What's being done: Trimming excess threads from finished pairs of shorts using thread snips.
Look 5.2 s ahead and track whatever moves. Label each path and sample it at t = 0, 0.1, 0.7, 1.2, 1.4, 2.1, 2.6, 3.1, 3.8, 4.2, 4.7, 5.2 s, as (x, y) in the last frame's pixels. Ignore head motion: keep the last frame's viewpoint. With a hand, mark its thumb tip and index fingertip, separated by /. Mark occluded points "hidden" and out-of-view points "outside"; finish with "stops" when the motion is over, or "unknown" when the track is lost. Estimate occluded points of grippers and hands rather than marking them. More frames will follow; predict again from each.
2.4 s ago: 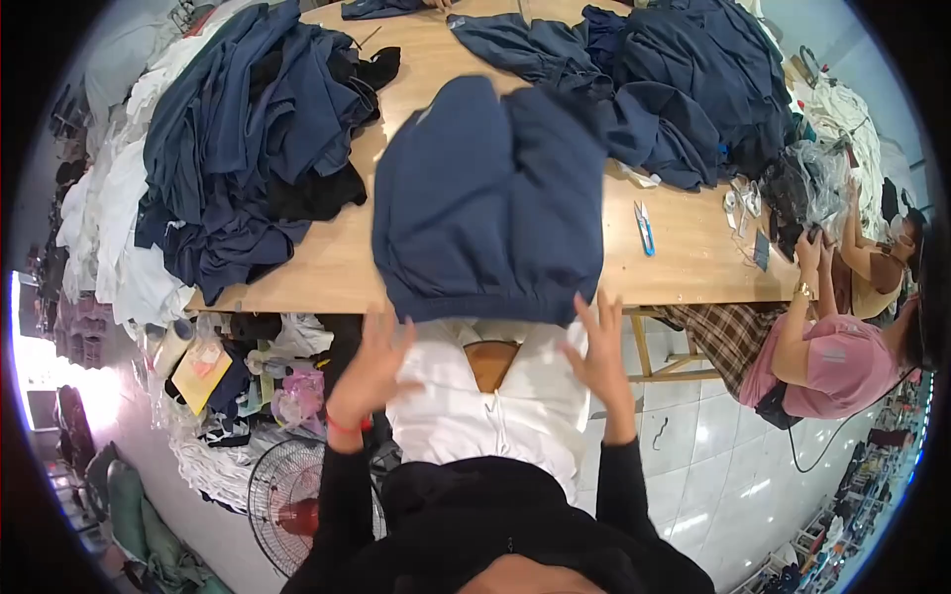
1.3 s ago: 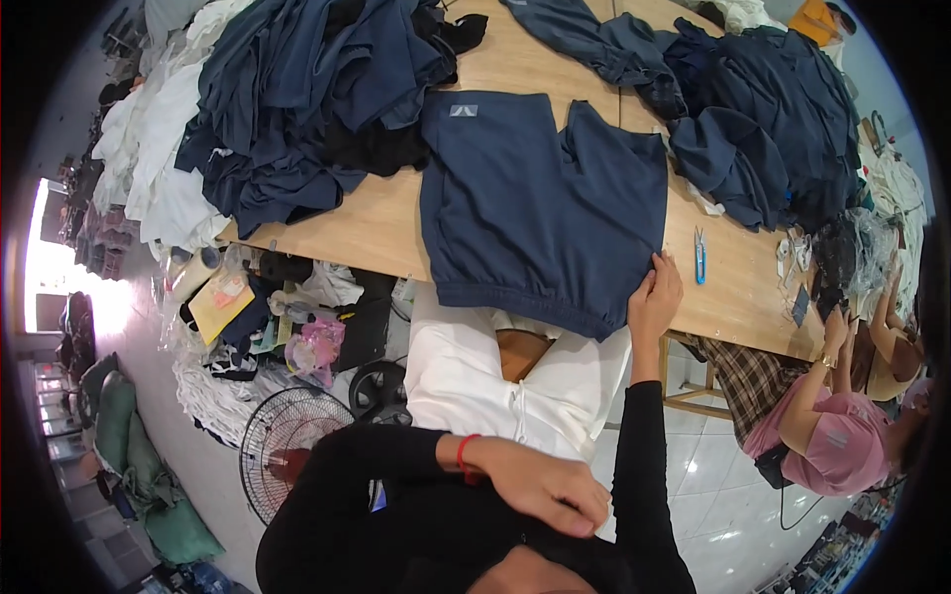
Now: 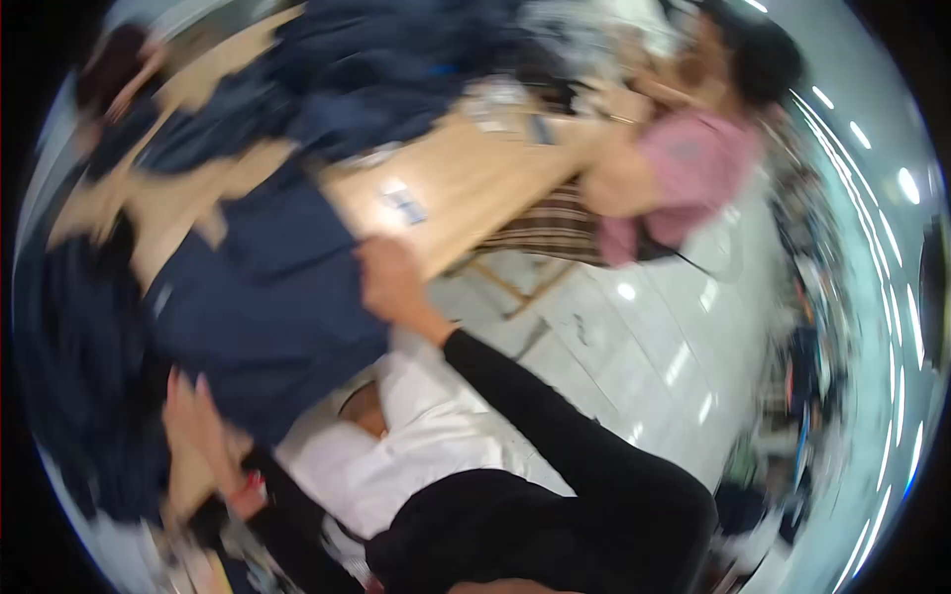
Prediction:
navy shorts with logo: (267, 312) (246, 300) (278, 300) (252, 281) (288, 296) (286, 307) (289, 299) (290, 303) (290, 302) (289, 300) (285, 309) (285, 317)
left hand: (274, 412)/(270, 382) (244, 393)/(224, 376) (169, 324)/(178, 325) (206, 390)/(183, 358) (306, 397)/(276, 349) (308, 437)/(285, 427) (290, 429)/(276, 420) (287, 430)/(284, 430) (296, 424)/(288, 428) (261, 443)/(261, 444) (208, 484)/(217, 475) (215, 469)/(213, 470)
right hand: (377, 260)/(371, 245) (358, 264)/(355, 247) (353, 263)/(362, 239) (355, 264)/(362, 235) (366, 263)/(374, 236) (325, 408)/(305, 396) (328, 409)/(317, 399) (328, 396)/(311, 390) (332, 402)/(317, 395) (328, 402)/(315, 393) (338, 363)/(325, 359) (352, 366)/(353, 358)

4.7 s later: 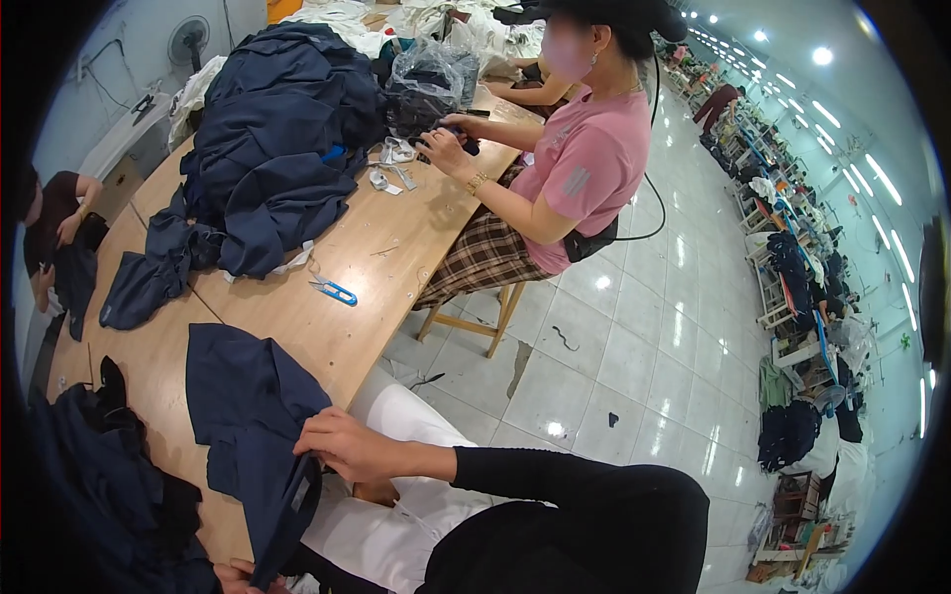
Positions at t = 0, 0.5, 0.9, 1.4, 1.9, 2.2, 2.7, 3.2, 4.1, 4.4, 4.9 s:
left hand: (248, 590)/(253, 580) (252, 578)/(252, 580) (260, 558)/(251, 550) (244, 560)/(233, 548) (220, 557)/(220, 550) (220, 553)/(206, 545) (246, 509)/(250, 506) (246, 516)/(265, 525) (260, 501)/(257, 498) (258, 528)/(252, 514) (282, 532)/(290, 527)
right hand: (317, 459)/(304, 459) (325, 457)/(323, 450) (321, 445)/(308, 440) (313, 434)/(301, 423) (302, 429)/(307, 426) (284, 425)/(296, 419) (293, 394)/(309, 390) (302, 384)/(314, 386) (306, 397)/(311, 390) (326, 394)/(311, 397) (342, 439)/(343, 419)

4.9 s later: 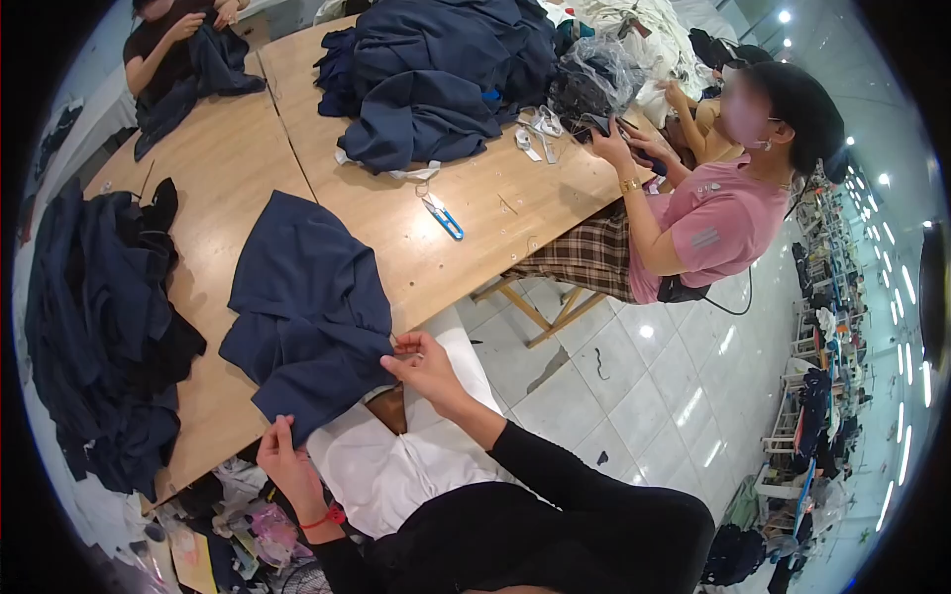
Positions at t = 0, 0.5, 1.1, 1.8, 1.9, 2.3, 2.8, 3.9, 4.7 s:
navy shorts with logo: (309, 315) (303, 302) (286, 324) (286, 326) (284, 325) (299, 320) (283, 314) (274, 356) (268, 362)
left hand: (278, 421)/(287, 418) (262, 424)/(248, 405) (271, 441)/(241, 404) (271, 447)/(239, 408) (271, 448)/(238, 408) (322, 429)/(297, 398) (234, 307)/(215, 298) (320, 417)/(308, 401) (228, 413)/(236, 405)
right hand: (387, 359)/(394, 341) (398, 299)/(384, 307) (411, 290)/(395, 287) (413, 297)/(396, 292) (410, 297)/(393, 291) (364, 424)/(347, 412) (381, 323)/(374, 314) (393, 342)/(386, 337) (382, 281)/(362, 297)

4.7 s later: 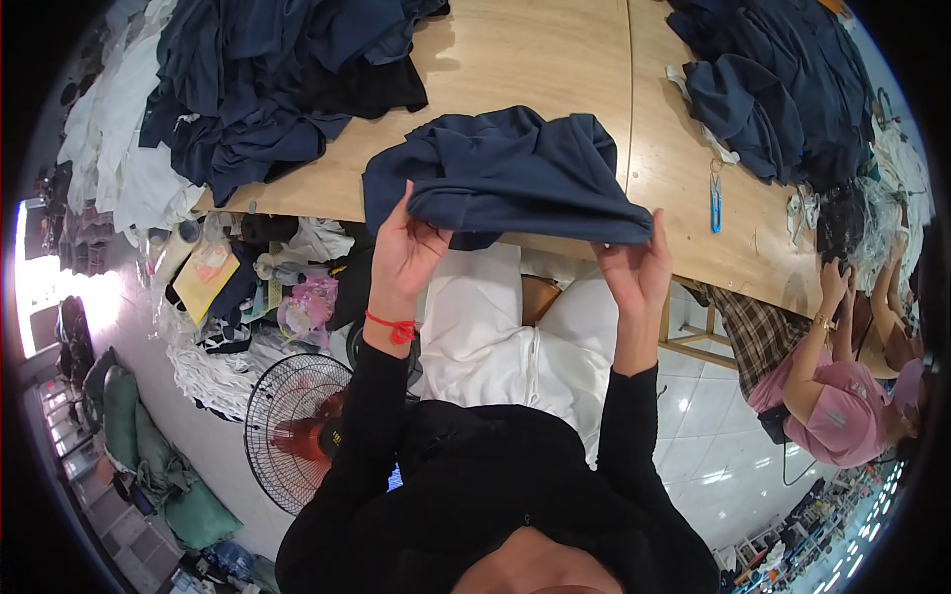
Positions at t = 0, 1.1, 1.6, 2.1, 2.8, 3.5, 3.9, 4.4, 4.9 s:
navy shorts with logo: (505, 178) (507, 196) (474, 190) (513, 90) (579, 186) (571, 191) (572, 194) (575, 185) outside
left hand: (409, 185)/(427, 185) (354, 202)/(429, 164) (503, 245)/(519, 180) (477, 113)/(482, 81) (491, 213)/(488, 182) outside outside (597, 275)/(574, 179) unknown
right hand: (662, 213)/(640, 210) (647, 245)/(641, 240) (560, 297)/(544, 283) (628, 293)/(624, 276) (666, 273)/(668, 263) (615, 249)/(628, 235) (618, 248)/(626, 238) (620, 247)/(628, 220) (697, 316)/(722, 283)

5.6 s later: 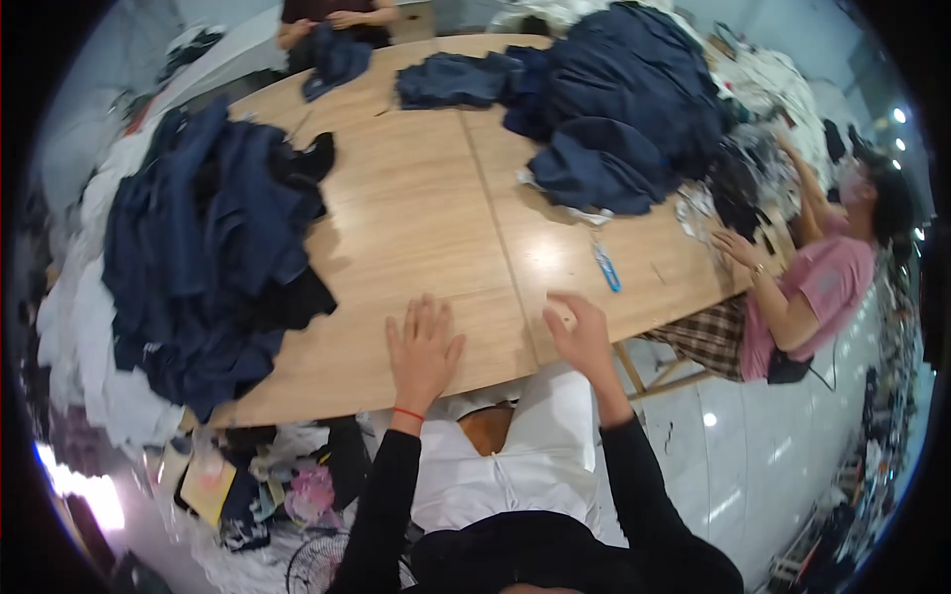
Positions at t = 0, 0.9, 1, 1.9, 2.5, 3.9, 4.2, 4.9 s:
navy shorts: (599, 166) (599, 166) (609, 167) (478, 274) (452, 264) (470, 272) (508, 167) (461, 255)
blue thread snips: (606, 267) (616, 306) (612, 304) (625, 307) (612, 276) stops
left hand: (452, 337)/(433, 302) (566, 211)/(580, 174) (564, 205)/(585, 172) (425, 337)/(393, 306) (435, 359)/(386, 324) (251, 287)/(236, 250) (273, 293)/(227, 268) (409, 416)/(370, 376)
right hand: (556, 314)/(562, 294) (602, 297)/(620, 290) (600, 294)/(619, 289) (620, 307)/(631, 293) (511, 309)/(510, 277) (653, 123)/(625, 115) (677, 153)/(676, 116) (611, 463)/(603, 466)

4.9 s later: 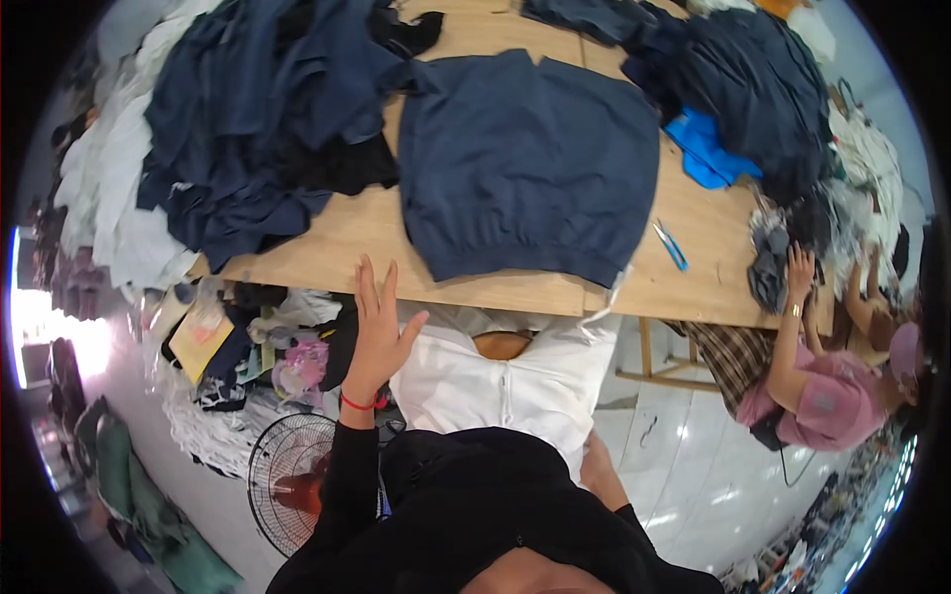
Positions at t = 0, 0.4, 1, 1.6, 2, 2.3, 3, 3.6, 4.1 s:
blue thread snips: (670, 245) (670, 245) (670, 245) (670, 245) (670, 245) (659, 255) (640, 336) (552, 278) (540, 271)
white fabric strip: (606, 303) (606, 303) (606, 303) (702, 287) (736, 215) (748, 216) stops
left hand: (426, 316)/(399, 263) (458, 263)/(433, 227) (476, 269)/(440, 227) (469, 265)/(436, 226) (471, 264)/(438, 226) (476, 266)/(438, 217) (511, 275)/(517, 247) (505, 279)/(509, 273) (493, 277)/(501, 273)
right hand: (599, 425)/(589, 425) (567, 463)/(558, 455) (586, 342)/(597, 338) (734, 301)/(733, 302) (715, 243)/(725, 232) (654, 277)/(664, 264) (655, 328)/(650, 318) (561, 282)/(561, 276) (548, 280)/(551, 257)

